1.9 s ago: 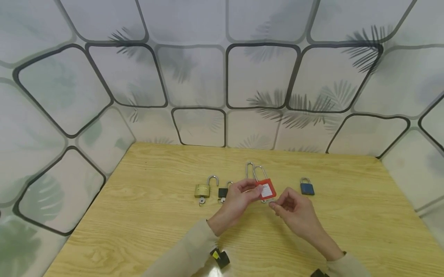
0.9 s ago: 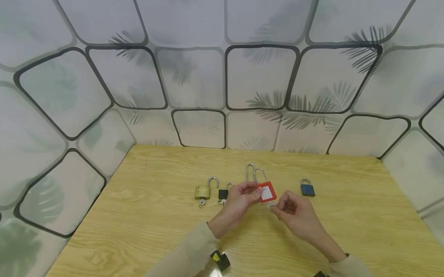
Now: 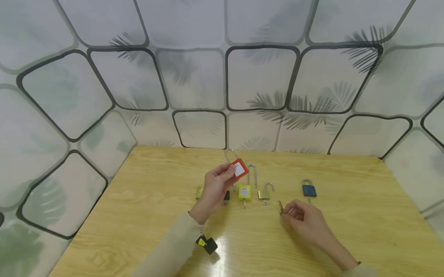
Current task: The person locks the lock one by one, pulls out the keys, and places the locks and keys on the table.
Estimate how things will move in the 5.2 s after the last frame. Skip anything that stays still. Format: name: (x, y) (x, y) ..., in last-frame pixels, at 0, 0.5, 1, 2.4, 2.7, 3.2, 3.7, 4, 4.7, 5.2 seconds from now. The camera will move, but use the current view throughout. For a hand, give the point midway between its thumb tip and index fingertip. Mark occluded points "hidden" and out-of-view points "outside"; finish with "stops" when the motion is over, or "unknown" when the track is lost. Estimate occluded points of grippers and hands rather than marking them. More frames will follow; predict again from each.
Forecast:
red padlock with white label: (239, 168) (239, 171) (241, 173) (256, 183) (267, 184) (279, 183) (284, 187) stops
left hand: (234, 166) (237, 170) (237, 171) (253, 180) (264, 180) (278, 180) (281, 181) (280, 181) (279, 180) (265, 195)
right hand: (283, 216) (286, 207) (286, 210) (291, 206) (303, 200) (315, 198) (316, 199) (317, 200) (315, 201) (313, 200)

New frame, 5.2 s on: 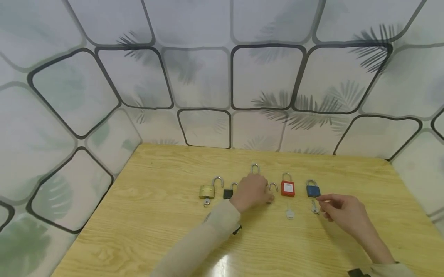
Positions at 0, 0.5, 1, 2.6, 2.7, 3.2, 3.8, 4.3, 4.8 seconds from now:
small brass padlock: (273, 188) (273, 188) (270, 193) (276, 203) stops
left hand: (269, 195) (269, 200) (271, 196) (275, 209) (275, 209) (278, 210) (278, 208) stops
right hand: (318, 201) (317, 202) (314, 198) (287, 193) (287, 192) (282, 192) (279, 193) (278, 197) (278, 200)

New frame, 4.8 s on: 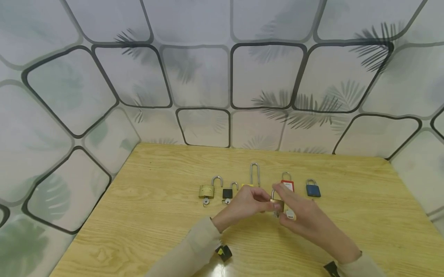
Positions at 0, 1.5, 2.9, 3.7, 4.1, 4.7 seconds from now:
small brass padlock: (277, 204) (270, 194) (270, 195) (271, 196) (270, 195) (269, 190)
small silver key: (277, 214) (273, 203) (275, 203) (277, 205) (277, 204) (273, 198)
left hand: (277, 206) (271, 197) (271, 196) (271, 197) (271, 197) (270, 192)
right hand: (278, 200) (279, 200) (275, 209) (278, 212) (279, 211) (270, 205)

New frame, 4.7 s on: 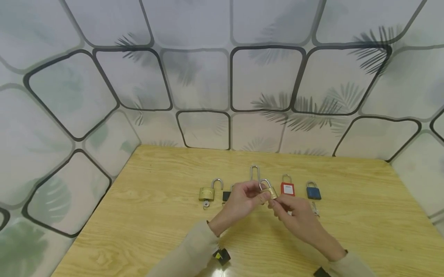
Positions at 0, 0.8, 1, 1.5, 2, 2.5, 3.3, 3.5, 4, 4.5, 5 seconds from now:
small brass padlock: (269, 192) (263, 183) (245, 169) (242, 174) (242, 177) (242, 180) (244, 184) (250, 186) (266, 184) (269, 188) (270, 190)
small silver key: (273, 200) (271, 201) (273, 205) (274, 206) (275, 204) (272, 207) (267, 212) stops
left hand: (270, 194) (262, 183) (247, 170) (242, 176) (243, 179) (245, 180) (248, 184) (253, 187) (267, 188) stops
right hand: (270, 207) (272, 212) (272, 214) (273, 210) (273, 212) (268, 213) (269, 209) (278, 201) (296, 190) (296, 194) (296, 196)

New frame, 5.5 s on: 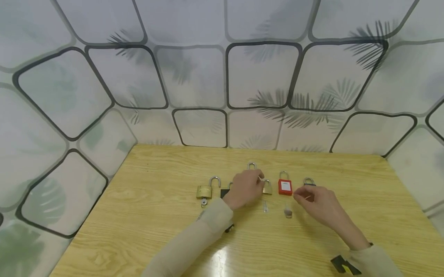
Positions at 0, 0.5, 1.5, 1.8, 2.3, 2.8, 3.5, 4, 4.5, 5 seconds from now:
yellow long-shackle padlock: (252, 167) (252, 167) (248, 191) (248, 192) (246, 192) (247, 192) (244, 193) (245, 193) (254, 194) (262, 208)
silver key with broad head: hidden hidden (248, 206) (248, 207) (248, 208) (248, 208) (239, 207) (237, 205) (251, 210) (256, 223)
left hand: (263, 180) (248, 189) (248, 198) (248, 197) (248, 199) (248, 199) (243, 195) (245, 191) (253, 192) (261, 206)
right hand: (294, 195) (292, 198) (291, 201) (290, 202) (290, 202) (290, 202) (288, 201) (289, 198) (287, 186) (283, 174)

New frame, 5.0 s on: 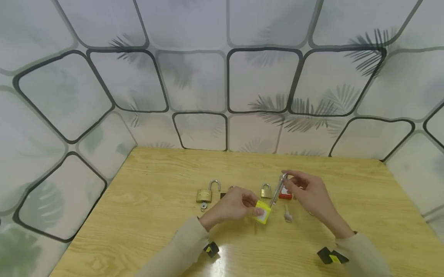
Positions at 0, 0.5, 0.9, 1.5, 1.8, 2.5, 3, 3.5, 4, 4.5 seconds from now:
yellow long-shackle padlock: (262, 212) (261, 211) (260, 215) (262, 218) (263, 218) (263, 218) (262, 217) (254, 197) stops
silver key with broad head: (256, 227) (255, 227) (255, 230) (258, 233) (258, 233) (259, 233) (258, 231) (260, 211) (258, 209) (258, 207)
left hand: (261, 209) (260, 210) (260, 212) (263, 216) (263, 216) (262, 215) (262, 213) (253, 195) stops
right hand: (283, 178) (284, 180) (279, 177) (274, 177) (272, 177) (271, 181) (268, 181) (272, 196) (261, 209) (258, 210)

